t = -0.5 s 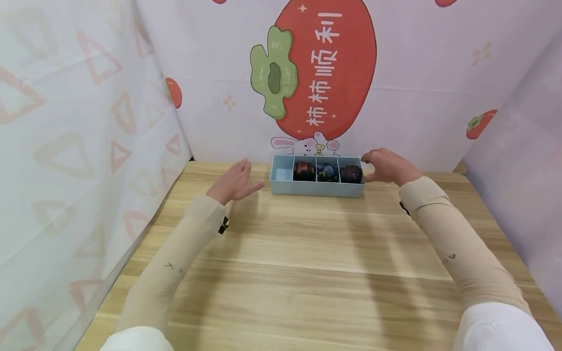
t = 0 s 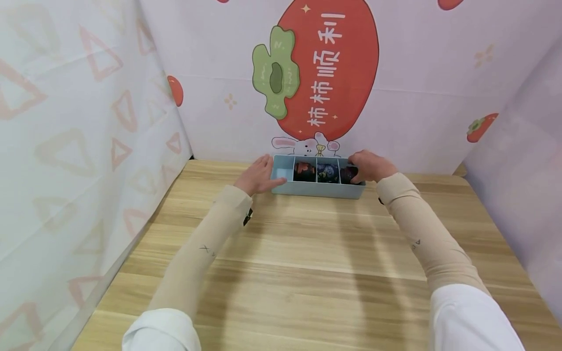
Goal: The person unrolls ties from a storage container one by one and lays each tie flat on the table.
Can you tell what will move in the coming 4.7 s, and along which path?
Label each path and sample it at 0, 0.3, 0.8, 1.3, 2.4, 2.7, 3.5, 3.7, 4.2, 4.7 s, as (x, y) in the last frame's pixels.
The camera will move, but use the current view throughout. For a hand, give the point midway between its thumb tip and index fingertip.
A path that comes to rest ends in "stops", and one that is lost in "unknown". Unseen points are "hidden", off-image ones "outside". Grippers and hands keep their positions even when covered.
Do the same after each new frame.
dark purple floral tie: (348, 175) (347, 174) (347, 174) (344, 176) (345, 174) (346, 170) (359, 161) (357, 161) (347, 176) (332, 202)
right hand: (352, 175) (353, 178) (352, 178) (348, 179) (347, 179) (348, 176) (360, 162) (360, 161) (353, 176) (336, 202)

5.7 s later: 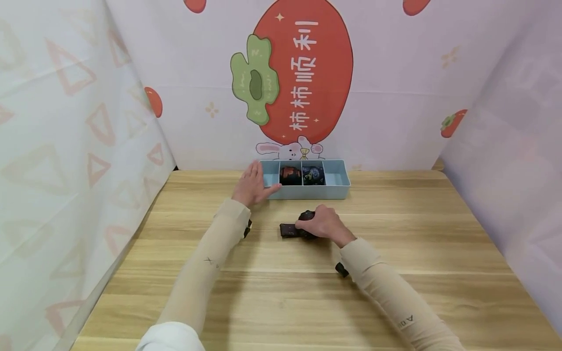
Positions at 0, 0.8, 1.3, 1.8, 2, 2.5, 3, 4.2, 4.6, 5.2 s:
dark purple floral tie: (301, 227) (308, 226) (310, 228) (310, 228) (310, 228) (309, 228) (306, 228) (312, 229) (307, 230) (313, 230)
left hand: (270, 174) (287, 217) (296, 232) (295, 234) (292, 233) (282, 233) stops
right hand: (307, 224) (317, 220) (314, 216) (316, 221) (317, 220) (320, 219) (311, 215) (330, 218) (316, 217) (333, 220)

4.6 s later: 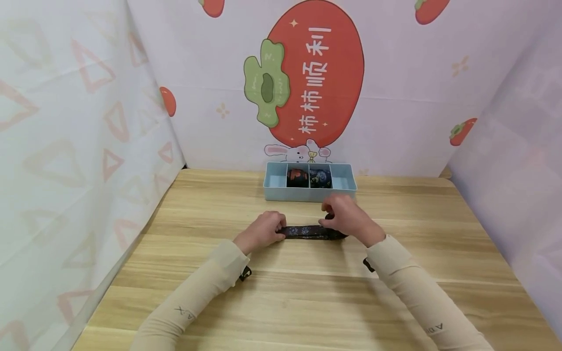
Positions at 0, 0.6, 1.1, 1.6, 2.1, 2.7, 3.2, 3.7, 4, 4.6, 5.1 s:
left hand: (285, 235) (284, 234) (281, 235) (281, 235) (275, 234) (271, 234) (264, 234) (263, 234) (260, 234) stops
right hand: (322, 219) (339, 222) (340, 221) (341, 222) (357, 223) (351, 223) (357, 223) (347, 223) (357, 223) (350, 221) (358, 222)

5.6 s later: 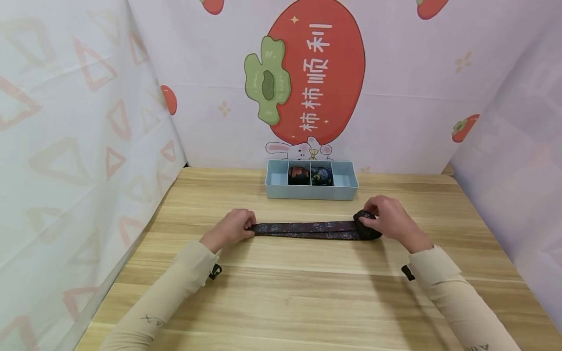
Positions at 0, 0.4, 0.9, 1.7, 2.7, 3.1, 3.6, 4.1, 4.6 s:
left hand: (254, 232) (254, 232) (250, 231) (250, 232) (245, 232) (241, 231) stops
right hand: (365, 218) (360, 221) (373, 220) (369, 221) (373, 223) (383, 222) (373, 223) (386, 223) (379, 221)

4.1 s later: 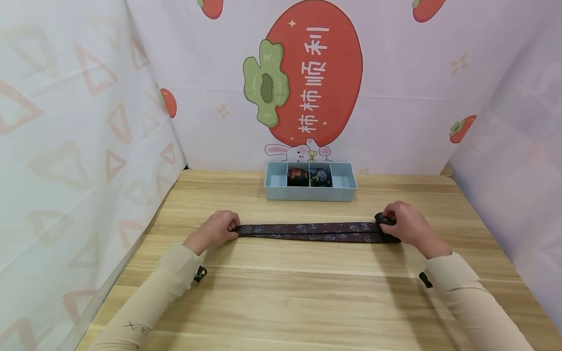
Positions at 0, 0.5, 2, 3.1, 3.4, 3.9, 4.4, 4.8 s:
left hand: (237, 233) (237, 233) (227, 233) (217, 233) (214, 233) stops
right hand: (384, 224) (378, 222) (391, 224) (394, 223) (402, 223) (393, 225) (411, 223) (399, 222)

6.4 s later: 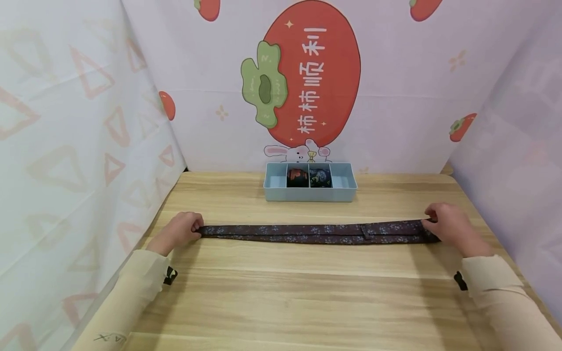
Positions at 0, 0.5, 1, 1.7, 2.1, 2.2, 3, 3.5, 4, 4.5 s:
dark purple floral tie: (317, 234) (318, 233) (320, 224) (318, 212) stops
left hand: (200, 234) (200, 233) (203, 223) (205, 210) (217, 198) (223, 192) (280, 171) (283, 176) (284, 176) unknown
right hand: (427, 220) (436, 232) (430, 225) (426, 215) (416, 200) (411, 195) (325, 173) (320, 179) (319, 184) (318, 183)

